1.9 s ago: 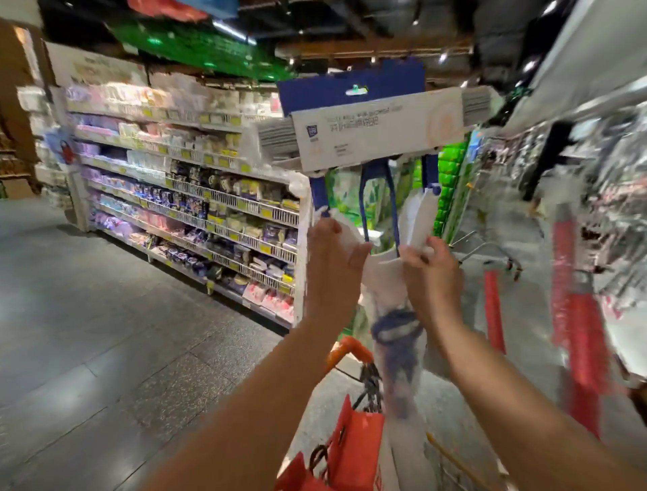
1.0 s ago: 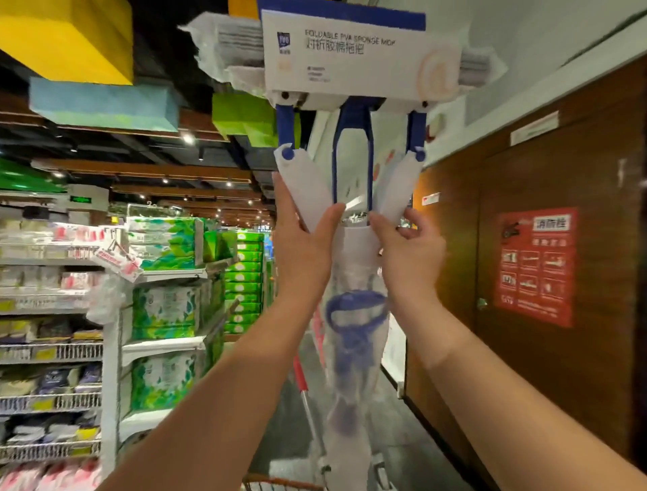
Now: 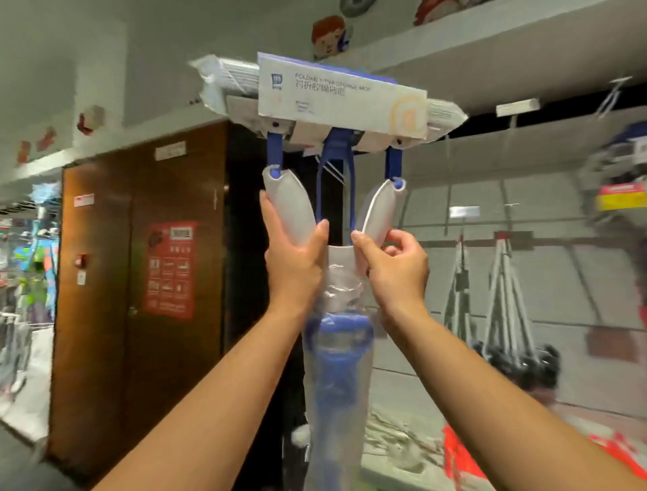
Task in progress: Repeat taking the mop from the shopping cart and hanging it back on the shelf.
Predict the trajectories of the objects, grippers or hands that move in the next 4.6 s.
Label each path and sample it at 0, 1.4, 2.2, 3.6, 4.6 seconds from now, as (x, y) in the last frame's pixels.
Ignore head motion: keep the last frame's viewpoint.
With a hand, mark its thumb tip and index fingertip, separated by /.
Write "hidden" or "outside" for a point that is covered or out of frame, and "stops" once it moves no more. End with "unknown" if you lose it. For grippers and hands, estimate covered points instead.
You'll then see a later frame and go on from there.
blue and white sponge mop: (342, 268) (538, 271) outside outside outside
left hand: (327, 221)/(264, 188) (554, 252)/(514, 229) outside outside outside
right hand: (351, 229)/(370, 235) (580, 256)/(603, 254) outside outside outside

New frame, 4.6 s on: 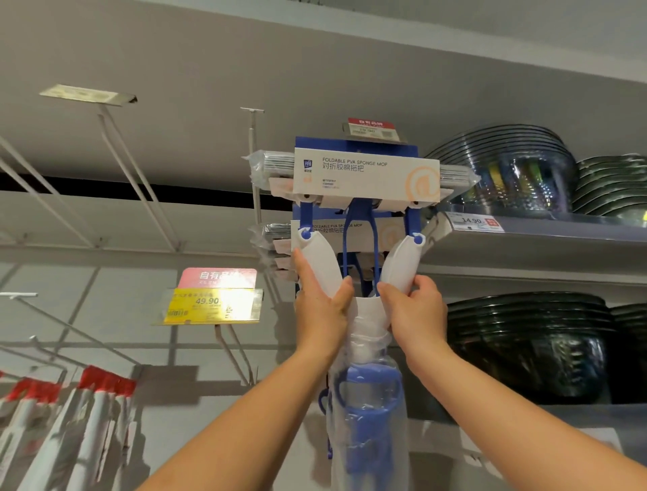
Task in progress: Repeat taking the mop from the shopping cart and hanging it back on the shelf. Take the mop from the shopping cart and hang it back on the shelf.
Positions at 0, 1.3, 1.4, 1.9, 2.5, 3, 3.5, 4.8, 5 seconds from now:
blue and white sponge mop: (366, 312) (364, 323) (358, 327) (350, 334) (373, 344) (376, 378) (376, 378) hidden hidden
left hand: (349, 274)/(299, 242) (349, 294)/(307, 266) (345, 301)/(306, 271) (333, 298)/(290, 272) (337, 329)/(313, 299) (319, 395)/(302, 350) outside unknown
right hand: (378, 279)/(399, 274) (379, 291)/(399, 286) (374, 294)/(393, 287) (362, 305)/(381, 297) (377, 309)/(391, 308) (376, 371)/(399, 366) unknown

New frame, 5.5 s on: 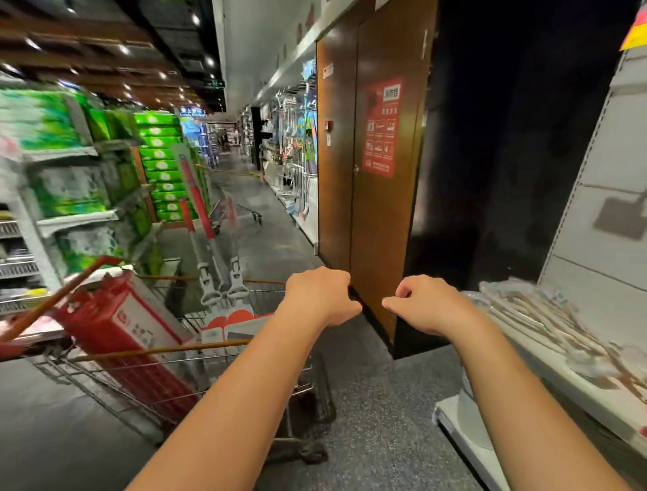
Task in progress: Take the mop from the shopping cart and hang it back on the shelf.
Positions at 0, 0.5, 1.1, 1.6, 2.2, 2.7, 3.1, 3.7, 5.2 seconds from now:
left hand: (361, 297)/(348, 282) (292, 273)/(277, 265) (278, 255)/(261, 252) (242, 241)/(227, 242) (265, 243)/(251, 247) (254, 252)/(242, 258) (237, 266)/(229, 276) (242, 283)/(237, 294) (237, 294)/(245, 293)
right hand: (379, 297)/(392, 301) (314, 263)/(322, 265) (293, 249)/(298, 252) (252, 236)/(256, 237) (274, 234)/(271, 236) (262, 246)/(259, 248) (242, 256)/(242, 257) (233, 277)/(227, 281) (230, 300)/(233, 300)

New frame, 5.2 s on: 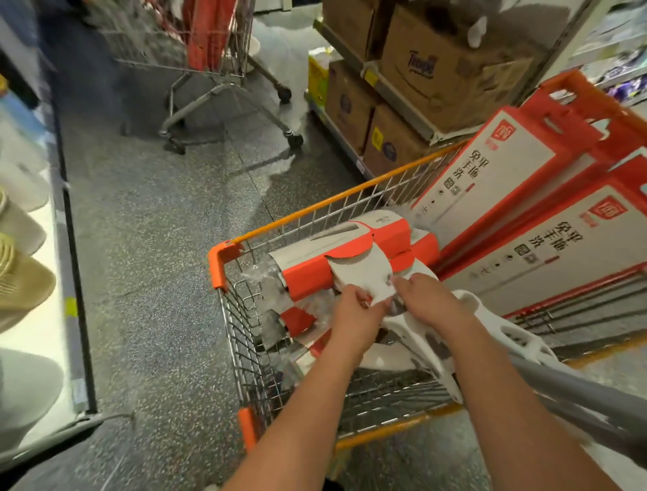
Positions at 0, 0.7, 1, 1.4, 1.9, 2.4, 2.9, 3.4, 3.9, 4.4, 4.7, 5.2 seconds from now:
red and gray sponge mop: (409, 329) (360, 415) outside hidden hidden hidden hidden hidden hidden hidden hidden hidden
left hand: (390, 299)/(371, 301) (360, 344)/(309, 330) (201, 418)/(155, 329) unknown
right hand: (393, 276)/(396, 300) (357, 292)/(361, 322) (252, 335)/(253, 356) unknown

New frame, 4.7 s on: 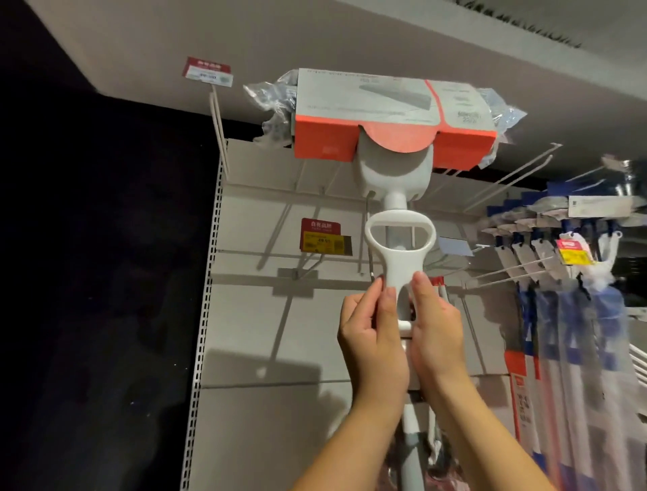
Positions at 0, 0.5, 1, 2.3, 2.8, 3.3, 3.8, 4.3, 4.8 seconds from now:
red and gray sponge mop: (400, 265) (408, 180) (382, 144) (271, 132) (258, 156) (258, 187) (257, 214) (257, 219) (258, 222)
left hand: (386, 288)/(386, 272) (394, 197)/(385, 186) (370, 156)/(375, 167) (260, 127)/(266, 145) (248, 150)/(256, 167) (251, 190)/(260, 192) (254, 217)/(260, 220) (251, 232)/(254, 224) (225, 273)/(231, 270)
right hand: (411, 271)/(383, 294) (415, 188)/(394, 204) (390, 149)/(369, 165) (278, 134)/(257, 138) (267, 154)/(250, 163) (265, 184)/(253, 197) (265, 212)/(255, 225) (261, 221)/(255, 232) (254, 279)/(262, 280)

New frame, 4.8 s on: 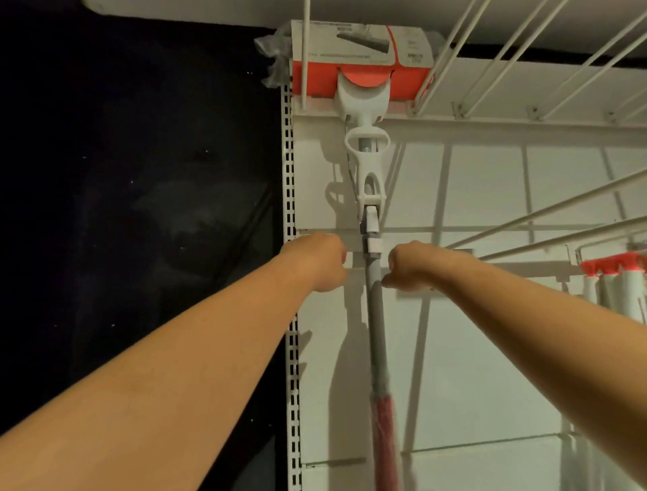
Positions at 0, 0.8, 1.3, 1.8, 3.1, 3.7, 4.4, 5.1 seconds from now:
left hand: (337, 269)/(339, 263) outside unknown
right hand: (385, 276)/(397, 276) outside unknown

